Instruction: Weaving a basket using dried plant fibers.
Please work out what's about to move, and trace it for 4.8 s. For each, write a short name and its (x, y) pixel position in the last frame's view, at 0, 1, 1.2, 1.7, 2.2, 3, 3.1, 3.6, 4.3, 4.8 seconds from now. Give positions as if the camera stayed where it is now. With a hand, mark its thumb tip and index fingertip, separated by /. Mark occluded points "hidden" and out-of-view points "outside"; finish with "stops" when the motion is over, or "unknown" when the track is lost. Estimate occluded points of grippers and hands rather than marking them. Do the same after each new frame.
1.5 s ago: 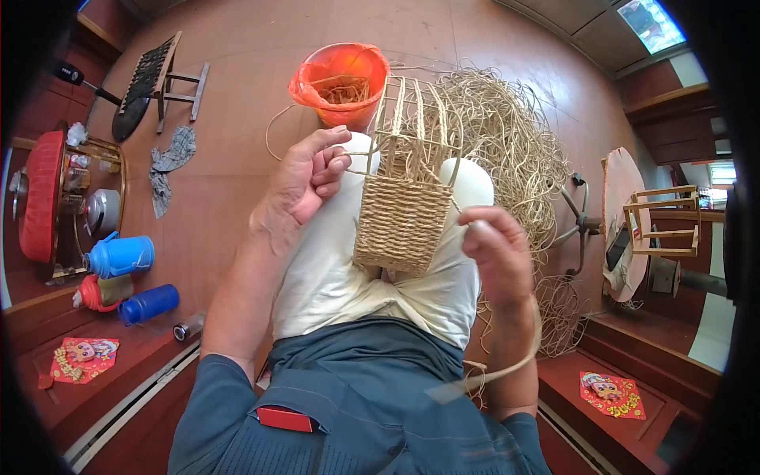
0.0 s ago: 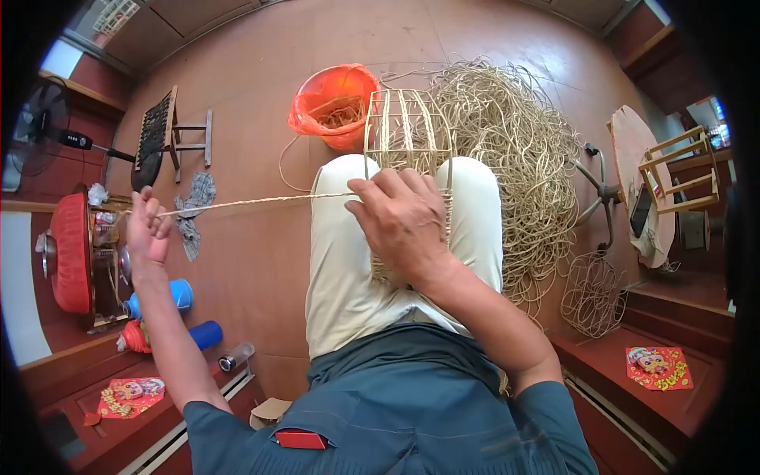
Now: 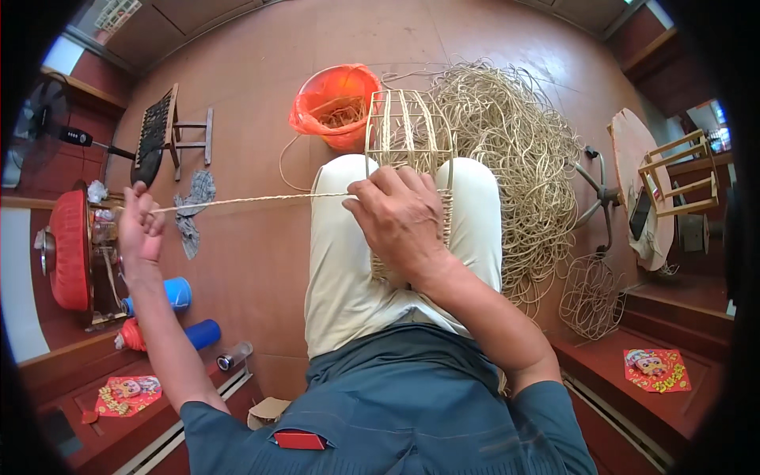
twisted fiber weaving strand: (252, 199) (352, 148) (327, 147) (336, 174) (322, 200) (336, 170) (340, 167) (344, 162) (342, 159) (471, 177)
left hand: (126, 185)/(141, 181) (333, 195)/(318, 158) (362, 200)/(359, 153) (373, 194)/(378, 177) (275, 212)/(283, 221) (374, 200)/(377, 178) (376, 200)/(381, 176) (379, 210)/(384, 186) (384, 200)/(385, 183) (415, 191)/(419, 182)
right hand: (359, 202)/(360, 192) (389, 198)/(389, 189) (394, 197)/(389, 188) (393, 199)/(388, 189) (363, 200)/(368, 191) (396, 172)/(401, 169) (396, 169)/(401, 167) (392, 167)/(388, 129) (408, 185)/(412, 139) (519, 161)/(517, 142)

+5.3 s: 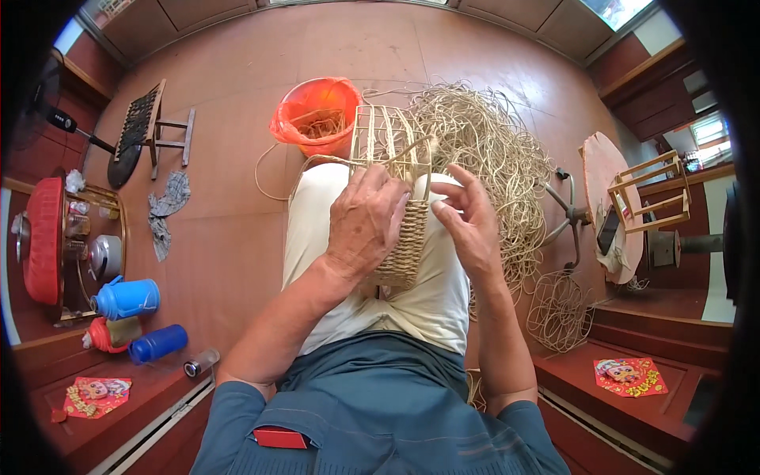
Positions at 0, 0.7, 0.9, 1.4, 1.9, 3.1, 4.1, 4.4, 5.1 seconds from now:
twisted fiber weaving strand: (398, 157) (401, 152) (402, 155) (484, 205) (448, 200) (402, 173) (417, 230) (417, 228) (423, 230)
left hand: (403, 196)/(402, 191) (404, 203)/(401, 200) (406, 203)/(403, 196) (425, 200)/(415, 201) (424, 196)/(412, 199) (351, 181)/(358, 180) (403, 226)/(419, 218) (403, 229)/(413, 225) (414, 237)/(428, 231)
right hand: (437, 202)/(453, 166) (421, 184)/(422, 167) (427, 187)/(441, 168) (555, 201)/(561, 205) (475, 210)/(476, 193) (439, 206)/(433, 209) (441, 229)/(440, 228) stops

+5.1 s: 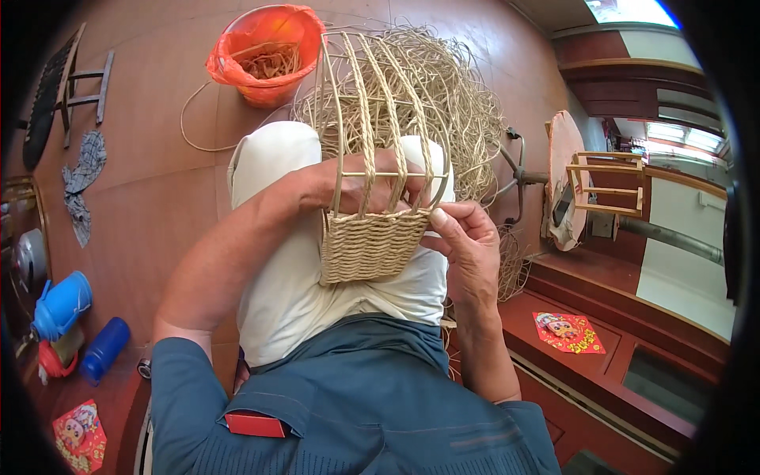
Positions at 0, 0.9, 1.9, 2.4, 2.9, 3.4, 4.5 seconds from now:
partly woven wire-frame basket: (380, 176) (375, 174) (378, 180) (364, 184) (364, 182) (384, 103) (376, 177)
twisted fiber weaving strand: (413, 210) (407, 194) (408, 215) (389, 289) (543, 288) (519, 281) (370, 101)
left hand: (405, 220)/(418, 211) (391, 167)/(390, 170) (392, 253)/(423, 246) (426, 453)/(410, 468) (510, 401)/(494, 314) (477, 339)/(458, 242) (286, 102)/(354, 118)
right hand: (436, 211)/(435, 209) (431, 208)/(427, 163) (396, 219)/(423, 184) (404, 199)/(403, 194) (419, 188)/(410, 191) (432, 187)/(430, 184) (435, 212)/(433, 203)

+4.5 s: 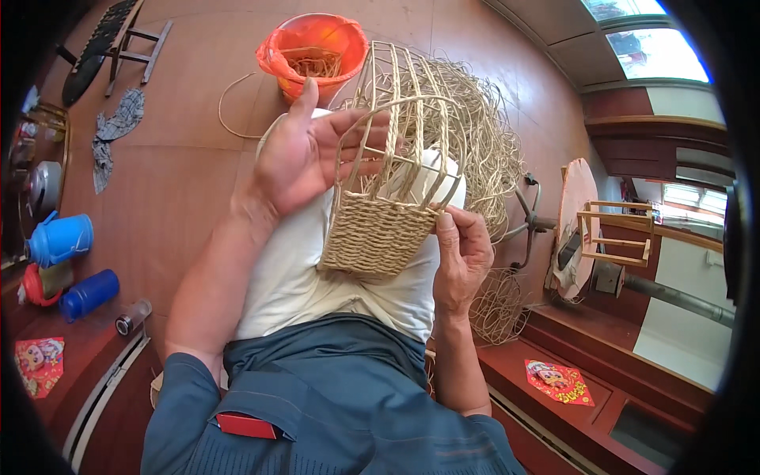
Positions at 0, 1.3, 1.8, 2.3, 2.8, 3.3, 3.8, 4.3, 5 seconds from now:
partly woven wire-frame basket: (392, 176) (395, 177) (394, 175) (393, 174) (384, 169) (397, 153) (391, 164) (385, 172) (388, 171)
twisted fiber weaving strand: (398, 102) (401, 122) (398, 124) (426, 197) (422, 200) (460, 179) (396, 185) (362, 173) (321, 160)
left hand: (325, 88)/(381, 117) (417, 224)/(422, 213) (414, 211)/(425, 211) (395, 189)/(402, 192) (313, 104)/(318, 98) (400, 215)/(445, 191) (371, 226)/(400, 213) (310, 201)/(346, 166) (273, 155)/(250, 156)
right hand: (442, 218)/(441, 210) (439, 222)/(440, 214) (440, 220)/(440, 213) (439, 214)/(434, 203) (422, 208)/(416, 197) (402, 208)/(393, 184) (403, 212)/(432, 193) (400, 222)/(408, 199) (396, 221)/(408, 192)

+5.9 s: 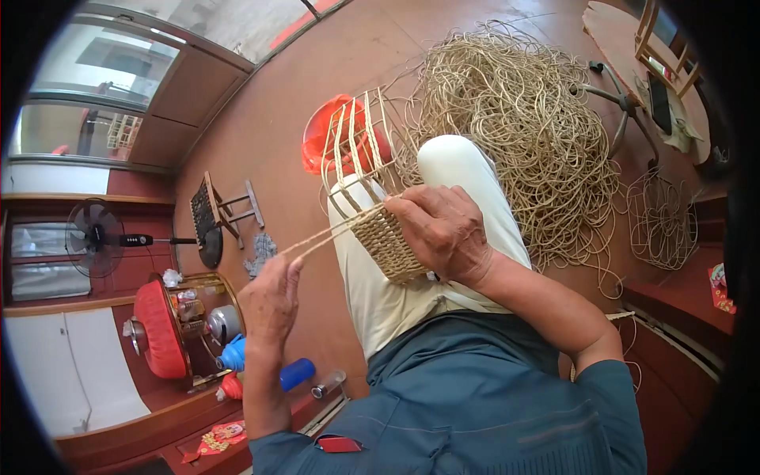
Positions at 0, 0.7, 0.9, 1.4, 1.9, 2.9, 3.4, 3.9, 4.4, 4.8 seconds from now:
partly woven wire-frame basket: (374, 196) (373, 192) (378, 194) (385, 192) (386, 186) (386, 184) (381, 189) (385, 193) (387, 188) (380, 189)
twisted fiber weaving strand: (332, 233) (303, 210) (349, 169) (363, 182) (350, 137) (360, 141) (372, 202) (295, 207) (362, 131) (383, 160)
left hand: (296, 260)/(289, 266) (218, 219)/(229, 236) (221, 114)/(224, 121) (330, 187)/(306, 150) (390, 196)/(348, 153) (394, 204)/(362, 162) (367, 220)/(343, 189) (247, 199)/(256, 190) (322, 156)/(337, 141) (363, 221)/(347, 187)
right hand: (409, 216)/(394, 201) (409, 218)/(394, 198) (406, 222)/(393, 193) (401, 219)/(395, 195) (410, 213)/(402, 196) (410, 220)/(403, 199) (397, 224)/(375, 210) (390, 238)/(366, 213) (385, 246)/(375, 218) (384, 245)/(373, 217)

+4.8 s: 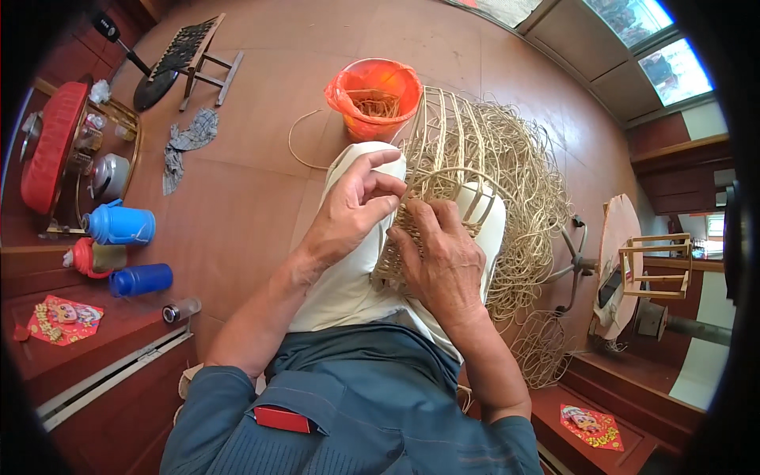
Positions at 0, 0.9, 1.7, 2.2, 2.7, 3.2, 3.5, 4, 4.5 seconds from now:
twisted fiber weaving strand: (457, 170) (456, 202) (449, 204) (419, 194) (330, 172) (298, 183) (318, 149) (413, 195) (388, 143)
left hand: (394, 198)/(396, 155) (396, 205)/(403, 148) (389, 205)/(402, 160) (367, 191)/(380, 170) (263, 150)/(266, 134) (246, 153)/(248, 148) (249, 149)/(248, 140) outside (343, 402)/(363, 414)
right hand: (397, 234)/(411, 205) (395, 240)/(411, 205) (396, 239)/(411, 201) (403, 232)/(417, 206) (385, 209)/(389, 207) (389, 209)/(391, 209) (403, 208)/(409, 214) (411, 205)/(417, 209) (403, 212)/(406, 216)

